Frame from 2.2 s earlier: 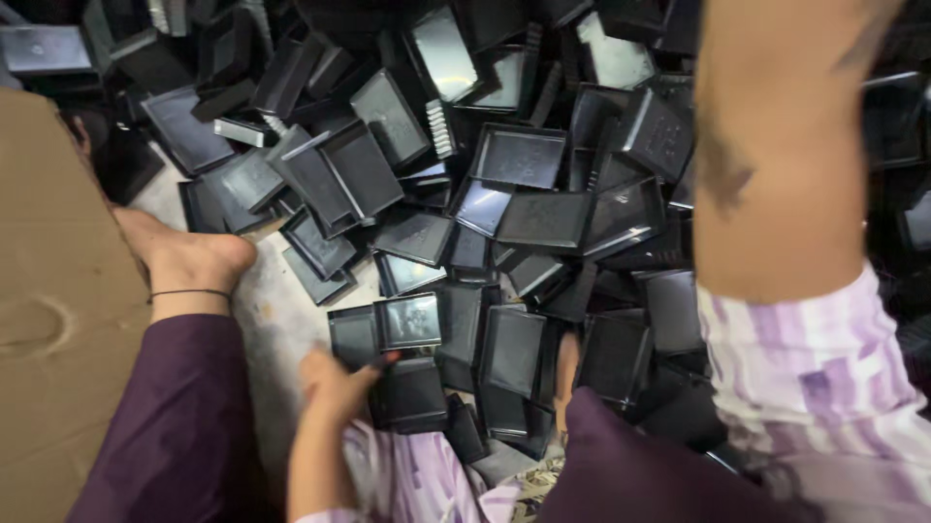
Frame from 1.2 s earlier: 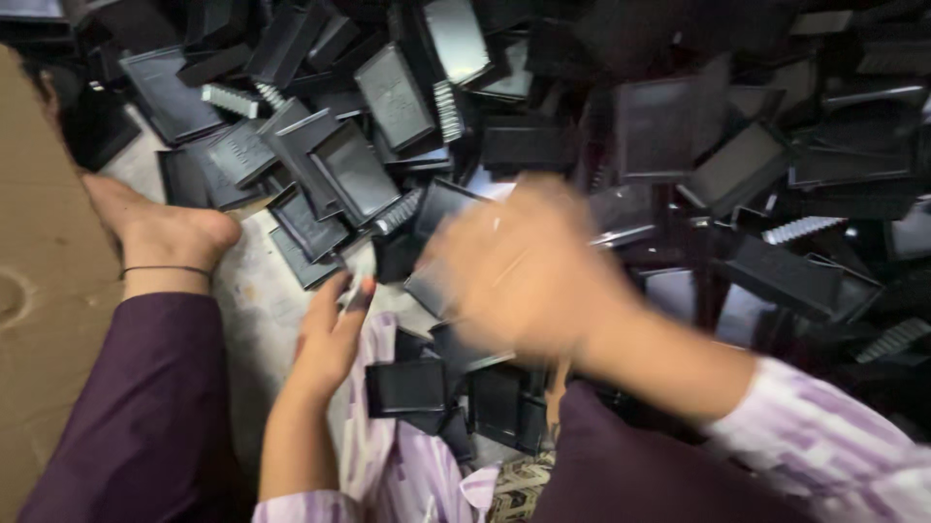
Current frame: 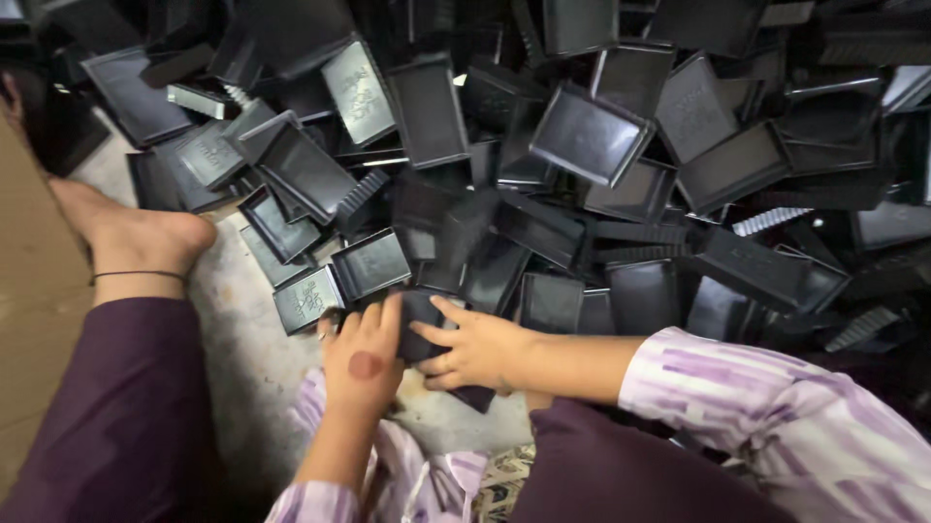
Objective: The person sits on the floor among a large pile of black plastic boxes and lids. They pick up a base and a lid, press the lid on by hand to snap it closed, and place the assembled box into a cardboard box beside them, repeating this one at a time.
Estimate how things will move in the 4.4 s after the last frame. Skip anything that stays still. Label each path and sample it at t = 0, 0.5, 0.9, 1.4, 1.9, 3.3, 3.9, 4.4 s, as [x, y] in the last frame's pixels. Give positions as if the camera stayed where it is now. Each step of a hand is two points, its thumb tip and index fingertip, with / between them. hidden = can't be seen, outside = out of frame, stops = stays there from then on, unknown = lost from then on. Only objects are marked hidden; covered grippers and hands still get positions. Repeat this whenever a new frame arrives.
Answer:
small black plastic tray: hidden hidden [485, 339] [453, 329] hidden [472, 385] stops
small black embossed lid: [308, 299] [292, 308] stops
small glossy black tray: [371, 264] [353, 275] [349, 275] stops
black ribbed plastic box: hidden [388, 326] [363, 265] [333, 322] [393, 343] [450, 277] [449, 273] [467, 287]
left hand: [399, 359]/[399, 296] [384, 343]/[381, 303] [296, 257]/[306, 243] [258, 291]/[318, 272] [338, 295]/[385, 297] [403, 288]/[429, 253] [424, 281]/[441, 254] [339, 289]/[341, 297]
right hand: [501, 394]/[429, 389] [469, 347]/[445, 351] [531, 151]/[533, 127] [482, 366]/[451, 358] [507, 310]/[480, 251] [473, 303]/[475, 238] [470, 297]/[464, 270] [502, 290]/[514, 244]

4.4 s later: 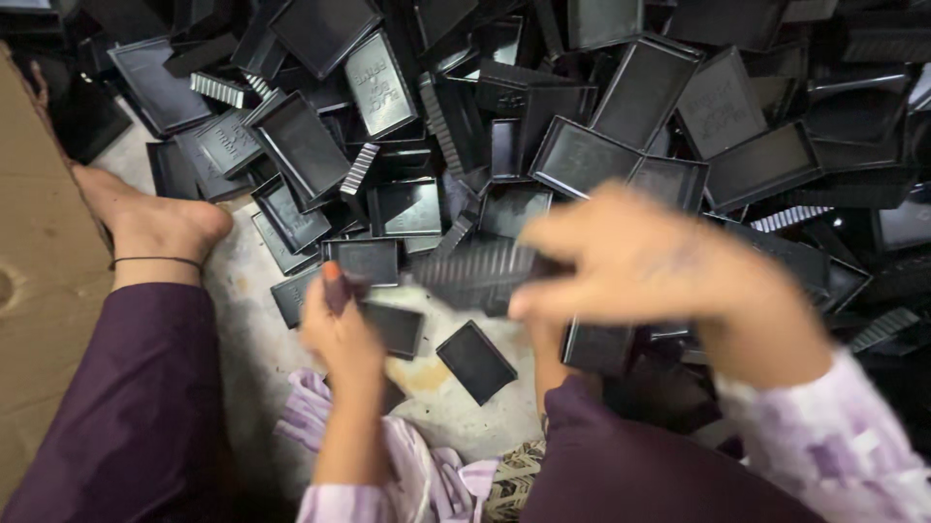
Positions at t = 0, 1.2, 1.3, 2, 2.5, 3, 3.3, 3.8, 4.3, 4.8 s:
black ribbed box base: hidden [484, 288] [487, 291] [473, 271] [475, 279] [523, 358] [535, 313] [560, 64] hidden hidden
black plastic lid: hidden [419, 286] [420, 287] [453, 282] [440, 275] [532, 358] [545, 321] [567, 71] hidden hidden
left hand: [350, 278]/[351, 287] [436, 341]/[413, 241] [462, 351]/[422, 247] [482, 321]/[452, 262] [453, 297]/[450, 255] [502, 342]/[523, 299] [548, 357]/[539, 318] [447, 291]/[407, 255] [447, 280]/[444, 251] [495, 283]/[457, 237]
right hand: [515, 279]/[527, 235] [508, 292]/[511, 234] [510, 297]/[506, 249] [498, 308]/[487, 243] [495, 330]/[486, 249] [517, 293]/[510, 266] [563, 220]/[551, 245] [589, 136]/[602, 74] [542, 18]/outside [532, 282]/[514, 229]

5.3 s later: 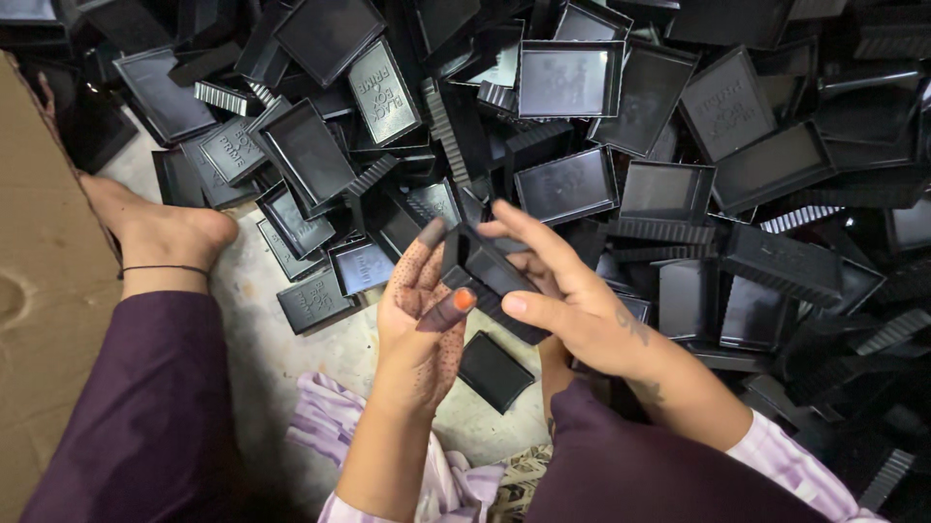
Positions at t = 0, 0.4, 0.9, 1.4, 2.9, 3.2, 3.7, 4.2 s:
black ribbed box base: [477, 288] [470, 275] [464, 291] [452, 277] hidden hidden hidden hidden
black plastic lid: [502, 276] [502, 284] [509, 305] [476, 274] hidden hidden hidden hidden
black ribbed box base: hidden hidden hidden hidden [308, 260] [353, 243] [373, 278] [464, 297]
black plastic lid: hidden hidden hidden hidden [521, 249] [526, 248] [536, 247] [514, 296]
left hand: [470, 299]/[442, 224] [506, 314]/[454, 226] [498, 338]/[465, 240] [496, 309]/[444, 236] [347, 286]/[305, 276] [375, 284]/[330, 249] [350, 291]/[335, 234] [484, 351]/[463, 255]
right hand: [515, 300]/[502, 208] [507, 340]/[490, 235] [526, 368]/[501, 264] [490, 360]/[493, 255] [468, 321]/[444, 301] [488, 294]/[465, 262] [552, 278]/[550, 209] [532, 354]/[504, 254]

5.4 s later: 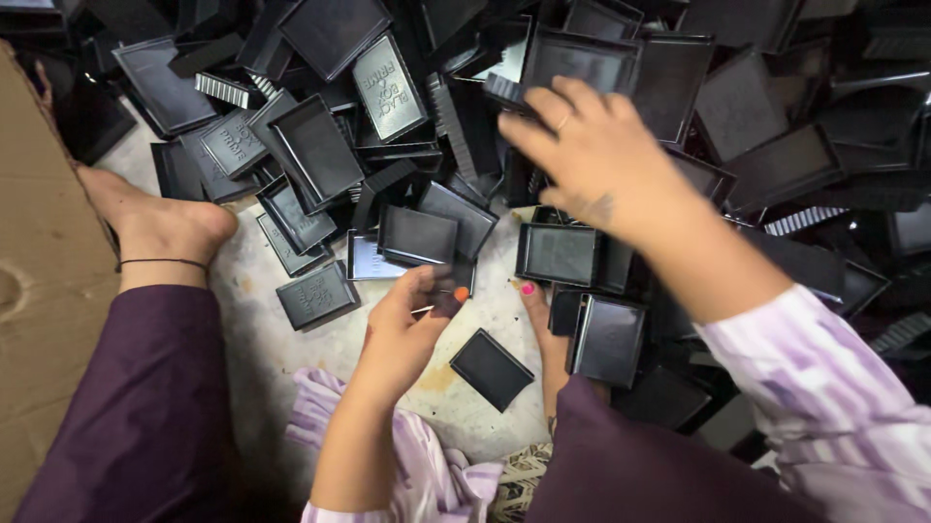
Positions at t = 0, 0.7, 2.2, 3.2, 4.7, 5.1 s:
black ribbed plastic box: hidden [415, 303] [485, 321] [481, 308] hidden hidden
left hand: [456, 305]/[446, 272] [437, 300]/[427, 254] [435, 288]/[494, 279] [514, 343]/[505, 312] [471, 322]/[454, 274] [472, 322]/[456, 280]
right hand: [545, 198]/[506, 121] [444, 304]/[448, 280] [512, 378]/[483, 247] [531, 362]/[492, 251] [574, 69]/[616, 35] [620, 162]/[613, 88]

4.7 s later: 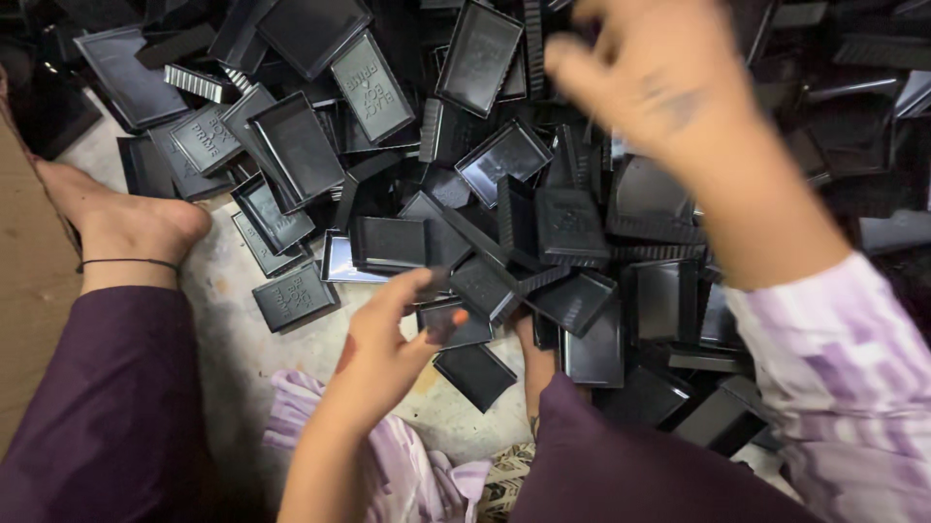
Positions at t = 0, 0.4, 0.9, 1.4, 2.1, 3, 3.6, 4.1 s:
black ribbed box base: hidden hidden [554, 275] [346, 278] [452, 290] [509, 254] hidden hidden
black plastic lid: hidden hidden [565, 265] [499, 244] [484, 301] [518, 273] hidden hidden
left hand: [454, 322]/[436, 275] [454, 323]/[439, 281] [531, 368]/[436, 232] [327, 276]/[352, 251] [450, 280]/[487, 269] [468, 310]/[467, 265] [423, 321]/[419, 269] [459, 325]/[455, 284]
right hand: [556, 70]/[597, 37] [601, 163]/[595, 90] [594, 312]/[630, 269] [553, 236]/[557, 182] [498, 364]/[504, 274] [545, 276]/[543, 228] [613, 44]/[630, 23] [535, 121]/[536, 69]

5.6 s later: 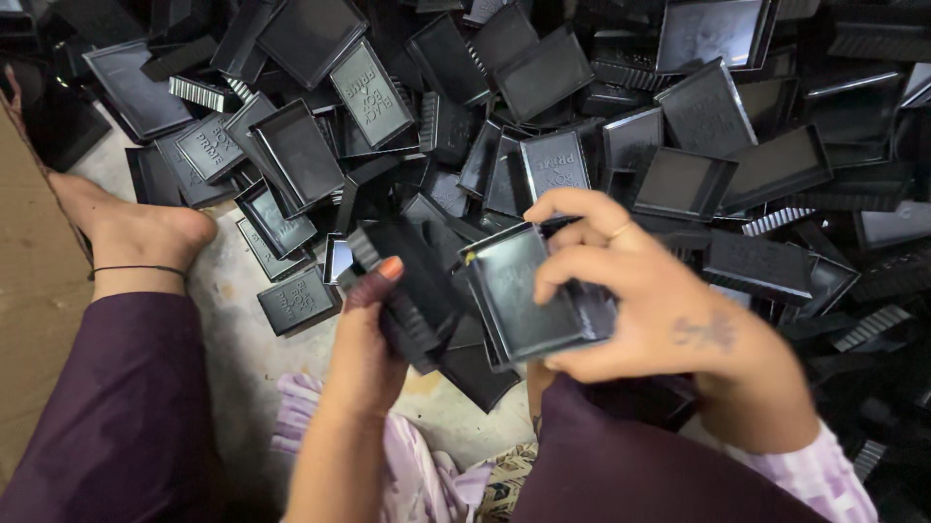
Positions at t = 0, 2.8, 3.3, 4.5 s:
stack of black box halves: [403, 291] [451, 309] [454, 316] [413, 298]
black plastic box half: [531, 291] [473, 282] [501, 279] [541, 243]
left hand: [406, 269]/[420, 270] [428, 307]/[449, 279] [470, 321]/[442, 254] [489, 336]/[392, 256]
right hand: [557, 367]/[545, 307] [629, 37]/outside [529, 331]/[506, 213] [555, 300]/[558, 149]

